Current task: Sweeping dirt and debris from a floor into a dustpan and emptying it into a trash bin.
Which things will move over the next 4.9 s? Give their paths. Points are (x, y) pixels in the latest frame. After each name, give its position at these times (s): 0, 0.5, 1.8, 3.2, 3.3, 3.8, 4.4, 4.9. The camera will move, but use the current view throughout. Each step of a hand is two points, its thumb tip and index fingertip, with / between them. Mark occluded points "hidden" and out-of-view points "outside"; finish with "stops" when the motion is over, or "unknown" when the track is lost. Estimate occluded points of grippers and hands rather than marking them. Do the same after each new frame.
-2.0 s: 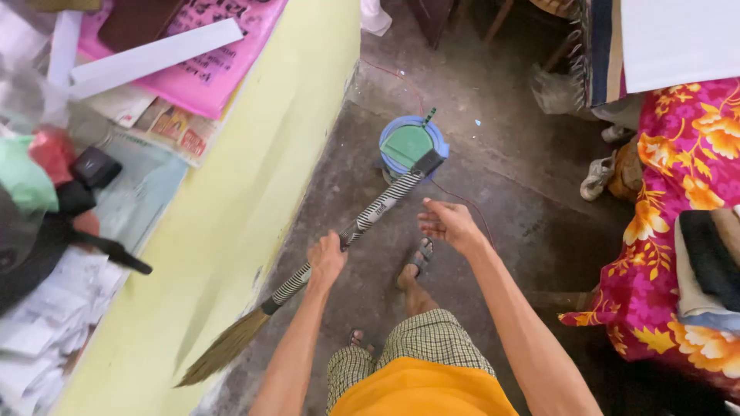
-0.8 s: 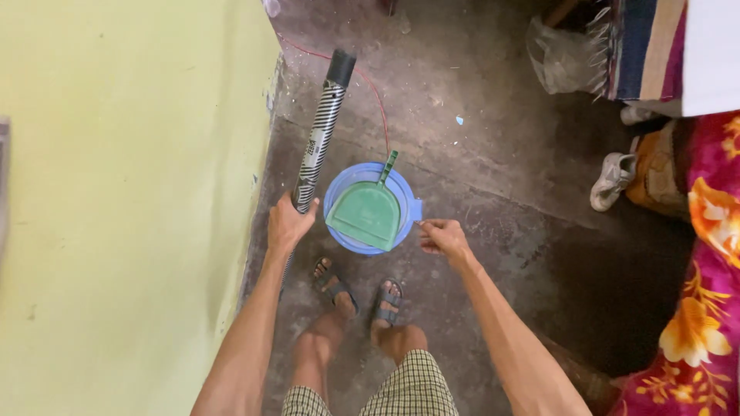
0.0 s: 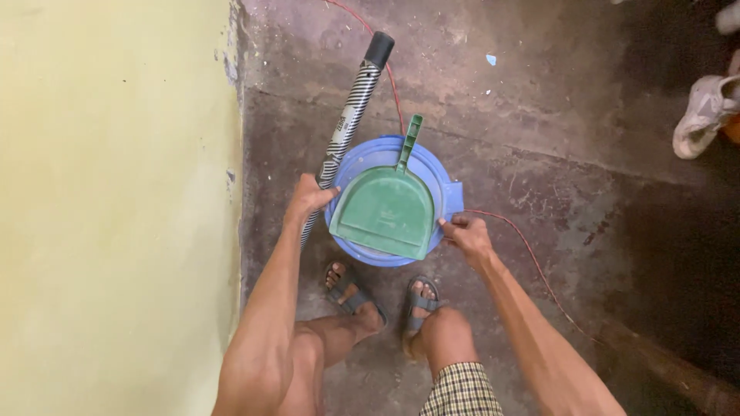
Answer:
grass broom with striped handle: (321, 187) (315, 204) outside outside outside outside outside outside
green plastic dustpan: (386, 208) (388, 217) (265, 375) outside outside outside outside outside
floral pedal bin with blue lid: (387, 201) (387, 238) outside outside outside outside outside outside
left hand: (338, 190)/(329, 195) (332, 208)/(316, 206) outside outside outside outside outside outside
right hand: (441, 220)/(442, 227) (446, 225)/(450, 232) (286, 357)/(311, 344) outside outside outside outside outside

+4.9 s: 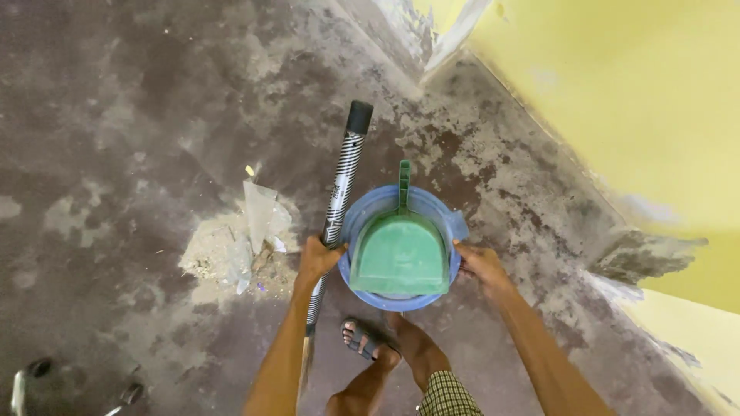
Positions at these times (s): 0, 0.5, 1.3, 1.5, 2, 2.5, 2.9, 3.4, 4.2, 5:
grass broom with striped handle: (327, 248) (381, 193) (373, 193) (360, 203) (309, 300) (278, 376) (260, 378) (251, 349) (258, 355) (267, 408)
green plastic dustpan: (400, 251) (421, 220) (426, 208) (427, 211) (402, 204) (350, 278) (341, 270) (335, 221) (347, 246) (352, 268)
floral pedal bin with blue lid: (400, 248) (422, 216) (425, 195) stops
left hand: (345, 247)/(331, 247) (381, 204)/(370, 200) (371, 208)/(365, 189) (358, 218)/(351, 196) (316, 307)/(305, 280) (293, 375)/(286, 347) (279, 368)/(278, 346) (282, 333)/(283, 316) (278, 340)/(279, 327) (306, 293)/(309, 287)
right hand: (456, 242)/(451, 252) (464, 224)/(459, 229) (445, 176)/(457, 177) (432, 171)/(451, 175) (416, 192)/(424, 188) (372, 269)/(378, 260) (359, 258)/(364, 248) (359, 241)/(361, 227) (348, 268)/(349, 256) (385, 275)/(386, 265)

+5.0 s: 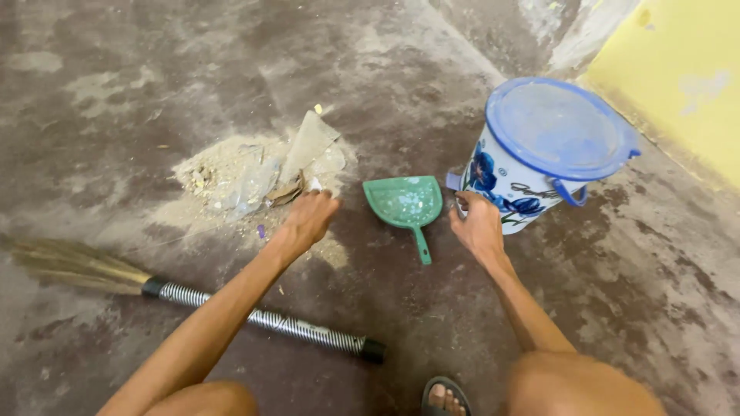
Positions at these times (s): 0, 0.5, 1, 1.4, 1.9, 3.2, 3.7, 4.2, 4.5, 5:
green plastic dustpan: (405, 202) (405, 202) (405, 202) (405, 202) (405, 202) (405, 202) (405, 202) (405, 202) (405, 202) (396, 181)
left hand: (323, 215)/(331, 209) (410, 161)/(408, 147) (467, 128)/(461, 124) (475, 132)/(462, 139) (454, 135)/(447, 132) (486, 169)/(491, 165) (478, 170)/(473, 170) (478, 161)/(467, 161) (416, 164)/(408, 156) (372, 227)/(364, 218)
right hand: (452, 208)/(457, 195) (505, 188)/(512, 174) (534, 180)/(561, 164) (563, 162)/(589, 152) (684, 151)/(674, 164) (702, 153)/(671, 169) (685, 149)/(657, 167) (690, 148)/(653, 166) (693, 145)/(654, 162) (691, 142)/(651, 159)

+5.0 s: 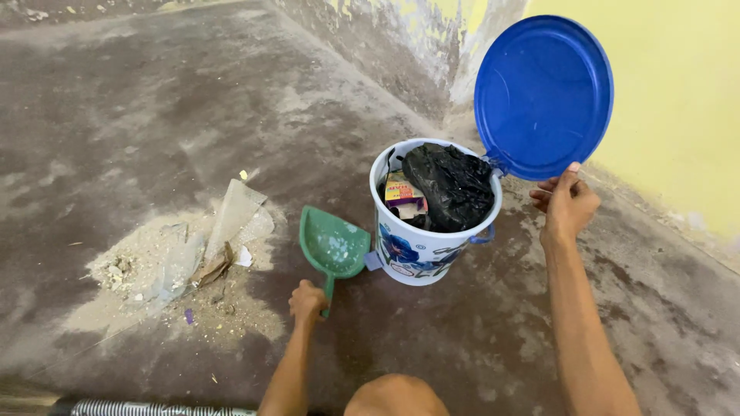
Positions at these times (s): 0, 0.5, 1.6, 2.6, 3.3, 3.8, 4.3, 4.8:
green plastic dustpan: (333, 245) (331, 265) (340, 241) stops
bubble wrap piece: (237, 216) (237, 216) (237, 216) (241, 200) (215, 199) (221, 223) (227, 225) (219, 221)
clear plastic bag: (178, 268) (178, 268) (178, 268) (178, 268) (178, 268) (146, 228) (148, 231) (134, 245)
left hand: (321, 295)/(312, 288) (363, 308)/(357, 305) (277, 266)/(262, 259) (199, 291)/(187, 276) (190, 290)/(191, 290) (192, 301)/(185, 283) (181, 292)/(186, 278) (187, 294)/(190, 284)
right hand: (575, 163)/(550, 183) (570, 163)/(548, 182) (359, 250)/(357, 271) (244, 227)/(249, 231) (222, 200)/(225, 194) (260, 218)/(261, 197) (271, 262)/(265, 240) (275, 208)/(283, 204)

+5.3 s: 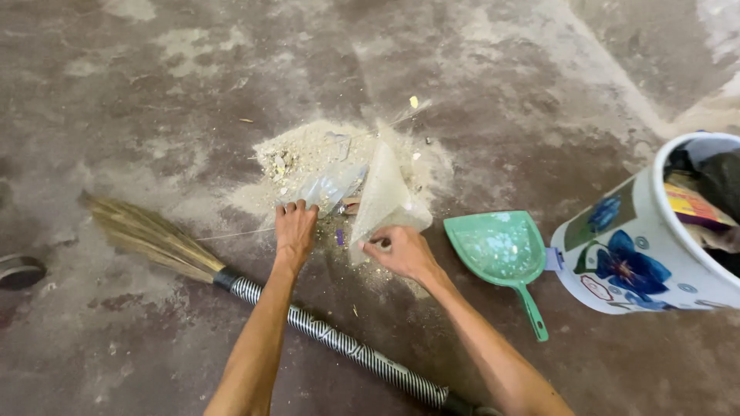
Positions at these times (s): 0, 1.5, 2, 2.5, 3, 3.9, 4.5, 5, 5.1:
bubble wrap piece: (386, 199) (420, 211) (419, 209) (425, 208) (426, 207) (530, 226) outside (714, 248) (706, 243)
clear plastic bag: (332, 188) (343, 162) (323, 163) (327, 163) (329, 143) (445, 198) (739, 266) (685, 273) (690, 268)
brown cardboard scrap: (351, 206) (396, 177) (396, 179) (401, 180) (400, 173) (501, 157) hidden hidden hidden
left hand: (306, 224)/(311, 212) (323, 167)/(319, 168) (340, 177)/(340, 165) (332, 173)/(332, 168) (318, 154)/(308, 132) (463, 187)/(461, 167) (593, 198)/(593, 184) (546, 199)/(544, 190) (535, 199)/(533, 189)
right hand: (370, 240)/(374, 231) (410, 200)/(417, 184) (410, 206)/(416, 189) (414, 201)/(424, 181) (417, 199)/(426, 182) (506, 188)/(499, 175) outside (694, 227)/(693, 217) (687, 223)/(684, 217)

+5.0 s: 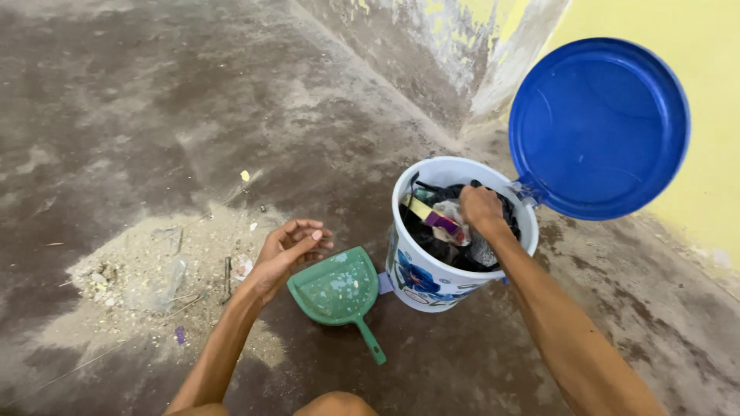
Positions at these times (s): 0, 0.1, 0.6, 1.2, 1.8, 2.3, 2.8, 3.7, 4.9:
bubble wrap piece: (460, 225) (458, 223) (453, 218) (460, 203) stops
clear plastic bag: (488, 245) (491, 239) (484, 233) (477, 182) (496, 158) (496, 158) hidden hidden hidden
small translucent plastic scrap: (165, 285) (165, 285) (165, 285) (165, 285) (165, 285) (165, 285) (165, 285) (160, 268) (152, 255)
white paper scrap: (243, 268) (243, 268) (243, 268) (243, 268) (243, 268) (243, 268) (248, 265) (256, 260) (255, 261)
left hand: (318, 235)/(322, 226) (307, 239)/(311, 229) (266, 245)/(273, 237) (255, 246)/(263, 241) (248, 254)/(256, 250) (221, 280)/(223, 279) (183, 300)/(168, 293) (166, 294)/(171, 292) (145, 250)/(148, 245)
right hand: (469, 209)/(468, 202) (466, 208)/(465, 204) (453, 208)/(466, 184) (459, 182)/(468, 160) (392, 177)/(400, 167) (259, 255)/(263, 243) (239, 281)/(238, 270) (266, 273)/(266, 260) (272, 286)/(277, 274)

